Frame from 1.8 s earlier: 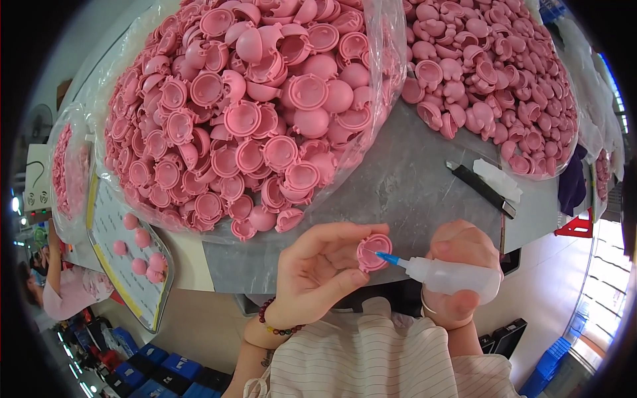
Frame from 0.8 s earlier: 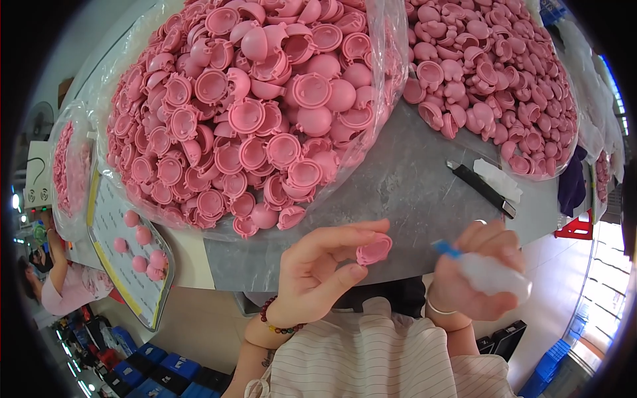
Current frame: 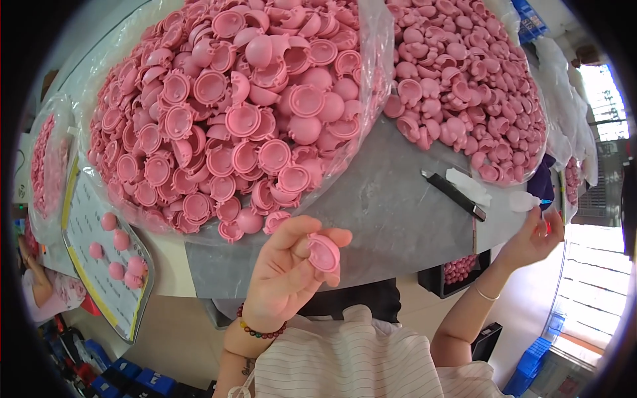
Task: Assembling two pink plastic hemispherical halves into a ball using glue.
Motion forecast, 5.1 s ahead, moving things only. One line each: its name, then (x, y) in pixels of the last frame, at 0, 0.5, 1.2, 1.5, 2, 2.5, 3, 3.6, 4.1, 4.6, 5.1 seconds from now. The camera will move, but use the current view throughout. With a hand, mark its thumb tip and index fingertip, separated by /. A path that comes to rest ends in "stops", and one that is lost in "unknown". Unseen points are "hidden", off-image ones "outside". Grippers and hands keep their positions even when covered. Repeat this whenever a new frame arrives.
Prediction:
white glue bottle with blue nozzle: (524, 202) (523, 203) (523, 203) (523, 203) (523, 203) (523, 203) (524, 196) (476, 241) (479, 256) (471, 265) (406, 276)
pink rimmed plastic hemisphere: (322, 253) (349, 283) (357, 289) (366, 293) (361, 282) (337, 285) (302, 298) (168, 287) (118, 264) stops
pink domed plastic half: hidden (480, 148) (392, 303) (378, 294) (369, 281) (341, 288) (306, 301) (171, 289) (118, 264) stops
pink rimmed plastic hemisphere: (231, 231) (231, 231) (231, 231) (231, 231) (231, 231) (231, 231) (231, 231) (231, 231) (231, 231) (222, 231) (352, 294)
left hand: (304, 270)/(312, 221) (337, 310)/(335, 257) (352, 311)/(346, 271) (361, 306)/(362, 274) (370, 311)/(365, 263) (357, 316)/(338, 273) (311, 334)/(309, 277) (184, 288)/(160, 268) (212, 235)/(196, 225) (225, 242)/(216, 235) (352, 306)/(342, 277)
right hand: (536, 207)/(553, 211) (477, 156)/(481, 137) (385, 326)/(392, 288) (375, 316)/(381, 280) (368, 301)/(371, 296) (532, 229)/(542, 225) (520, 195)/(521, 190) (486, 245)/(474, 211) (489, 263)/(478, 228) (481, 275)/(468, 236) (433, 283)/(394, 255)

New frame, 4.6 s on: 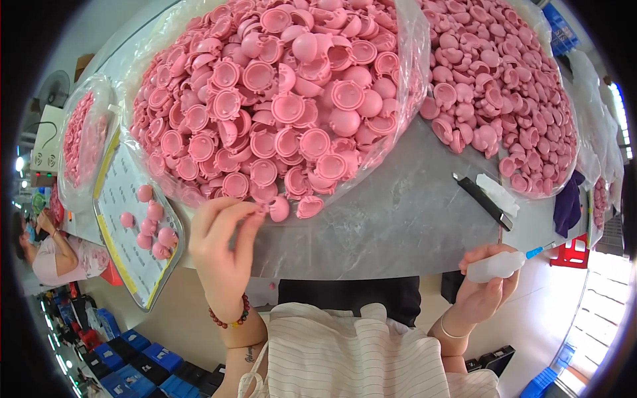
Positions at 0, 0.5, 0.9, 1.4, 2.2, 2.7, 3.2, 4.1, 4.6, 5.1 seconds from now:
white glue bottle with blue nozzle: (495, 267) (430, 264) (464, 272) (445, 321) (456, 310) (483, 307) (549, 212) stops
pink rimmed plastic hemisphere: (261, 209) (378, 282) (375, 275) (381, 276) (383, 280) (379, 276) (366, 287) (361, 285) (377, 282) (380, 284)
pink domed plastic half: hidden hidden hidden hidden hidden hidden hidden (419, 245) (416, 280) (387, 285)
left hand: (262, 220)/(255, 211) (376, 294)/(371, 265) (364, 292)/(367, 249) (373, 299)/(370, 251) (375, 306)/(375, 260) (371, 293)/(371, 261) (351, 296)/(364, 252) (343, 305)/(349, 257) (370, 302)/(371, 262) (380, 301)/(383, 264)
right hand: (502, 282)/(495, 242) (457, 278)/(423, 249) (475, 283)/(468, 242) (439, 374)/(444, 299) (460, 362)/(456, 279) (491, 345)/(497, 280) (549, 212)/(562, 211) (423, 257)/(419, 229) (409, 283)/(421, 253) (386, 291)/(397, 278)

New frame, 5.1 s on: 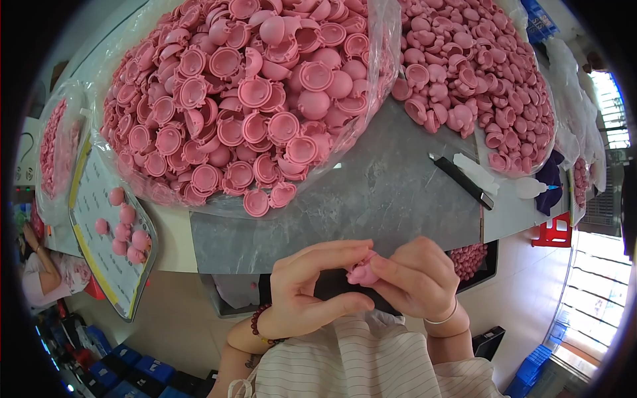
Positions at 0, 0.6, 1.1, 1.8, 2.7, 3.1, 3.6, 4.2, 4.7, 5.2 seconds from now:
white glue bottle with blue nozzle: (530, 188) (530, 188) (526, 212) (460, 211) (443, 256) (466, 284) (448, 301) (433, 298) (437, 297) (441, 294)
pink rimmed plastic hemisphere: (360, 271) (337, 260) (331, 276) (122, 231) (131, 224) stops
pink domed plastic half: (368, 272) (341, 263) (334, 277) (122, 231) (131, 224) stops
pink rimmed plastic hemisphere: (256, 202) (256, 202) (256, 202) (256, 202) (334, 283) (339, 281) (360, 265) stops
left hand: (363, 290)/(362, 249) (351, 290)/(335, 236) (325, 305)/(339, 253) (122, 225)/(110, 216) (352, 299)/(352, 255) (346, 282)/(349, 256) (346, 286)/(350, 236) (346, 287)/(349, 240) (348, 291)/(349, 241) (348, 291)/(349, 249)
right hand: (368, 278)/(378, 263) (545, 209)/(559, 210) (537, 221)/(529, 196) (467, 219)/(458, 189) (459, 273)/(440, 237) (492, 307)/(473, 260) (462, 348)/(437, 279) (445, 348)/(421, 273) (446, 346)/(425, 268) (449, 338)/(430, 261)

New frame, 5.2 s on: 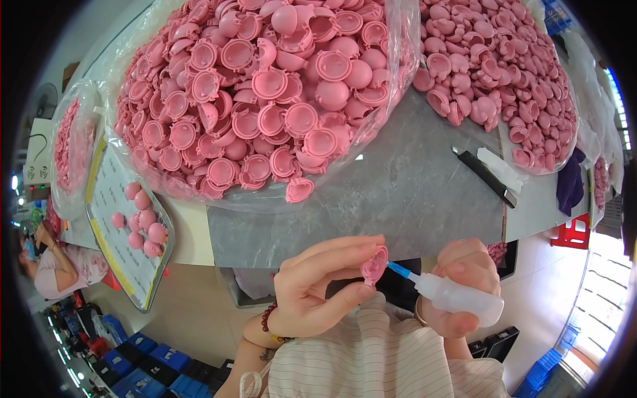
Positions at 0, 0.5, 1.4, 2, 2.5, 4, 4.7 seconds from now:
white glue bottle with blue nozzle: (459, 298) (545, 232) (551, 194) stops
pink rimmed plastic hemisphere: (375, 266) (367, 276) (375, 292) (371, 231) (344, 222) (388, 263) (375, 264)
pink domed plastic half: hidden hidden hidden hidden hidden (398, 261) (380, 266)
left hand: (365, 288)/(367, 246) (348, 289)/(351, 251) (360, 317)/(361, 265) (368, 258)/(357, 210) (340, 247)/(322, 194) (381, 282)/(383, 243) (380, 292)/(373, 247)
right hand: (464, 344)/(450, 262) (553, 249)/(562, 222) (502, 126)/(493, 98) (422, 232)/(410, 226) (343, 268)/(336, 253) (393, 271)/(406, 247) (483, 250)/(491, 241)

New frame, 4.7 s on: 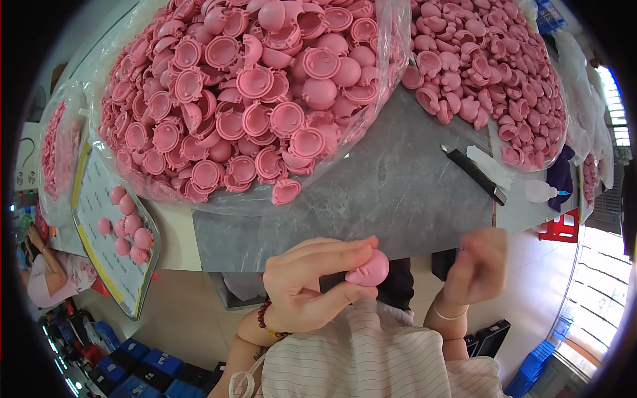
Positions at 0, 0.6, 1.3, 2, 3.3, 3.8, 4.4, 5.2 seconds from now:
white glue bottle with blue nozzle: (539, 191) (545, 191) (462, 210) (456, 212) (470, 301) (446, 313) (460, 306) (533, 221)
pink rimmed plastic hemisphere: (366, 267) (336, 276) (276, 280) hidden (144, 238) stops
pink domed plastic half: (371, 269) (338, 278) (279, 282) hidden (144, 238) stops
pink rimmed plastic hemisphere: (196, 192) (196, 192) (196, 192) (196, 192) (375, 272) (371, 273) (374, 275) (360, 279)
left hand: (372, 294)/(364, 249) (302, 288)/(350, 248) (283, 288)/(268, 252) (189, 205)/(167, 189) (367, 305)/(362, 250) (362, 300)/(358, 249) (366, 304)/(362, 254) (347, 292)/(344, 255)
right hand: (474, 249)/(482, 240) (539, 185)/(546, 183) (455, 216)/(454, 186) (453, 218)/(446, 189) (475, 331)/(472, 281) (456, 361)/(436, 286) (468, 358)/(448, 277) (545, 241)/(551, 212)

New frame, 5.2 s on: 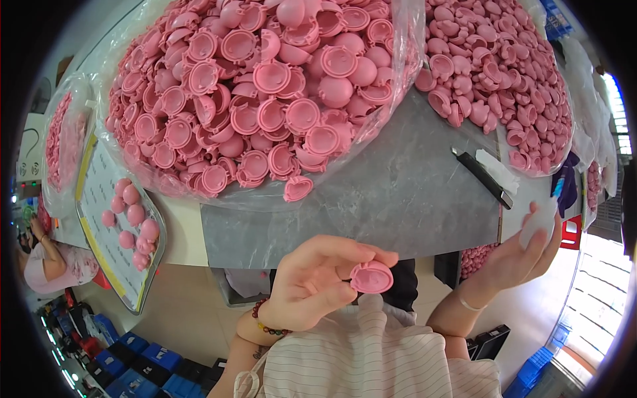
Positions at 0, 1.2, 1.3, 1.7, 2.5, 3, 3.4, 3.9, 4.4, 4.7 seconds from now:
white glue bottle with blue nozzle: (539, 225) (548, 196) (548, 196) (548, 196) (548, 196) (548, 196) (549, 196) (495, 227) (475, 220) (476, 220)
pink rimmed plastic hemisphere: (371, 278) (360, 284) (369, 280) (368, 269) (383, 270) (373, 279) (370, 282) (353, 288) (145, 231) (145, 236)
pink domed plastic half: hidden (509, 136) (497, 177) (429, 212) (390, 272) (377, 282) (374, 284) (355, 289) (145, 231) (145, 236)
left hand: (358, 291)/(356, 253) (356, 306)/(352, 258) (354, 302)/(353, 258) (366, 298)/(358, 248) (382, 295)/(385, 250) (380, 311)/(373, 268) (379, 320)/(372, 267) (348, 318)/(363, 258) (145, 227)/(128, 210) (156, 203)/(137, 191)
right hand: (550, 245)/(557, 216) (507, 149)/(510, 135) (486, 181)/(490, 167) (439, 224)/(442, 201) (386, 283)/(401, 271) (526, 243)/(537, 236) (541, 189)/(553, 183) (500, 241)/(492, 188) (480, 227)/(467, 191) (479, 227)/(466, 191)

